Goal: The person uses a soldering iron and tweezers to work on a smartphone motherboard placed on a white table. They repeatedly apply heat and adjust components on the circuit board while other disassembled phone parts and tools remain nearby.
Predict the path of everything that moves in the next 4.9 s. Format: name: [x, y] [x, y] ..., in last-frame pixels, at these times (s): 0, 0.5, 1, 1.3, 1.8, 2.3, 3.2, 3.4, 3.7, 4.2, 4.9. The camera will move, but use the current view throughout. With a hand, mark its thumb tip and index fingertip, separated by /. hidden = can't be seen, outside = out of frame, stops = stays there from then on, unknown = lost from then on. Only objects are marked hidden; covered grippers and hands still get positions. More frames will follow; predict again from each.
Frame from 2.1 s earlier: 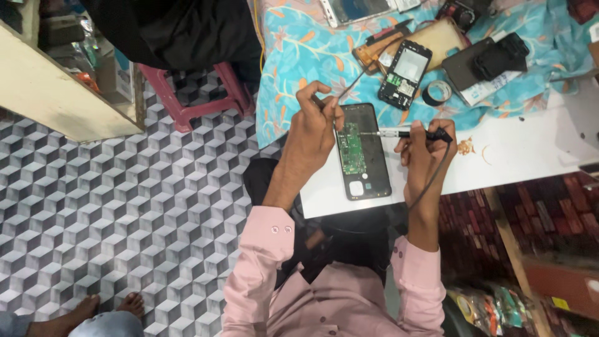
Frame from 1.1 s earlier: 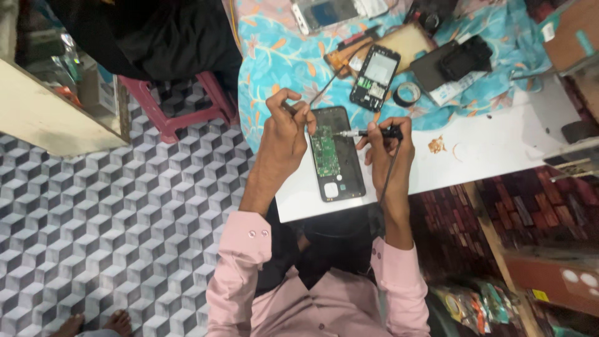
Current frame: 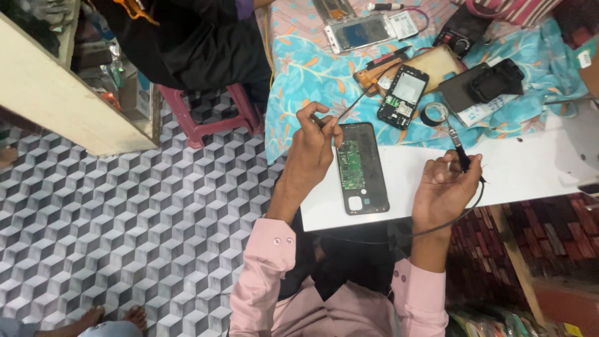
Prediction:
black corded soldering iron: [459, 148] [456, 145] [464, 146] [462, 149] [488, 163] [570, 232] [463, 194] [471, 191] [534, 177] [406, 211] [527, 181]
metal tweezers: [322, 125] [322, 125] [322, 126] [321, 125] [292, 214] [292, 199] [348, 192] [353, 195] [318, 184] [340, 171] [368, 153]
green circuit board: [351, 166] [351, 166] [351, 166] [351, 166] [351, 166] [351, 166] [351, 166] [351, 166] [351, 166] [351, 166] [380, 177]
black phone back cover: [361, 168] [361, 168] [361, 168] [361, 168] [361, 168] [361, 168] [361, 168] [361, 168] [361, 168] [361, 168] [383, 177]
left hand: [333, 123]/[322, 113] [332, 122]/[323, 112] [331, 120]/[323, 108] [329, 121]/[321, 108] [277, 160]/[289, 154] [305, 204]/[286, 188] [350, 204]/[339, 200] [356, 215]/[349, 194] [324, 190]/[327, 187] [374, 175]/[354, 158] [367, 166]/[360, 159]
right hand: [481, 159]/[466, 160] [479, 155]/[467, 157] [486, 159]/[468, 156] [483, 158]/[463, 159] [508, 168]/[489, 172] [589, 256]/[553, 249] [488, 206]/[480, 199] [499, 198]/[494, 197] [559, 193]/[537, 182] [431, 189]/[411, 186] [557, 184]/[527, 188]

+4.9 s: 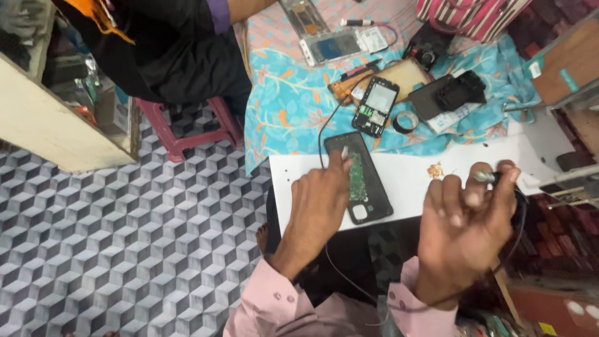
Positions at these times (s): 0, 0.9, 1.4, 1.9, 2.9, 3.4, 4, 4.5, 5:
black corded soldering iron: [492, 178] [392, 168] [394, 161] [396, 169] [394, 165] [398, 160] [400, 165] [401, 168] [397, 170]
metal tweezers: [344, 155] [305, 134] hidden hidden [352, 152] [348, 142] hidden hidden [334, 124]
left hand: [344, 168]/[337, 161] [290, 105]/[307, 108] [348, 140]/[328, 129] [344, 143]/[340, 137] [358, 190]/[341, 141] [368, 161]/[342, 132] [366, 213]/[368, 207] [341, 185]/[366, 182] [338, 99]/[341, 102]
right hand: [518, 180]/[492, 184] [409, 156]/[414, 155] [407, 148]/[413, 149] [408, 156]/[414, 156] [409, 153]/[415, 152] [414, 150]/[422, 154] [415, 153]/[419, 156] [413, 156]/[415, 158] [412, 160]/[416, 160]

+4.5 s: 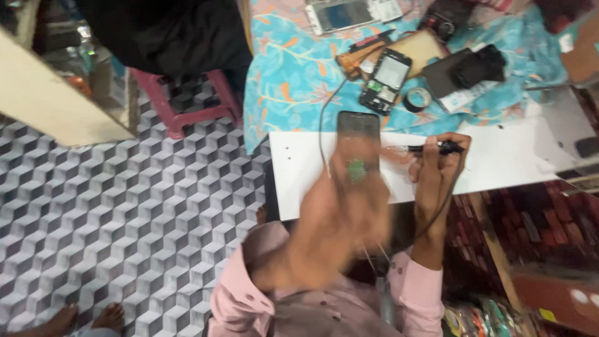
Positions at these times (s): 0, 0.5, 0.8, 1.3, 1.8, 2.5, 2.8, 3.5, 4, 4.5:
black corded soldering iron: [418, 149] [415, 150] [417, 149] [415, 151] [415, 153] [416, 151] [415, 151] [414, 153] [402, 157] [377, 157]
metal tweezers: hidden [352, 96] [353, 112] [345, 112] [338, 109] [340, 105] [342, 101] [346, 103] stops
green circuit board: [356, 167] [356, 167] [366, 159] [363, 158] stops
left hand: [360, 160]/[385, 160] [359, 67]/[361, 72] [359, 91]/[365, 97] [346, 99]/[354, 105] [343, 99]/[349, 99] [349, 97]/[352, 100] [348, 98]/[352, 97] [351, 104]/[353, 102] [353, 105]/[354, 104] [355, 102]/[357, 102]
right hand: [434, 136]/[436, 138] [432, 141]/[436, 140] [433, 142]/[440, 141] [428, 143]/[437, 144] [430, 143]/[438, 144] [429, 140]/[438, 141] [427, 142]/[435, 143] [425, 146]/[444, 142] [403, 144]/[409, 126] [373, 144]/[369, 121]

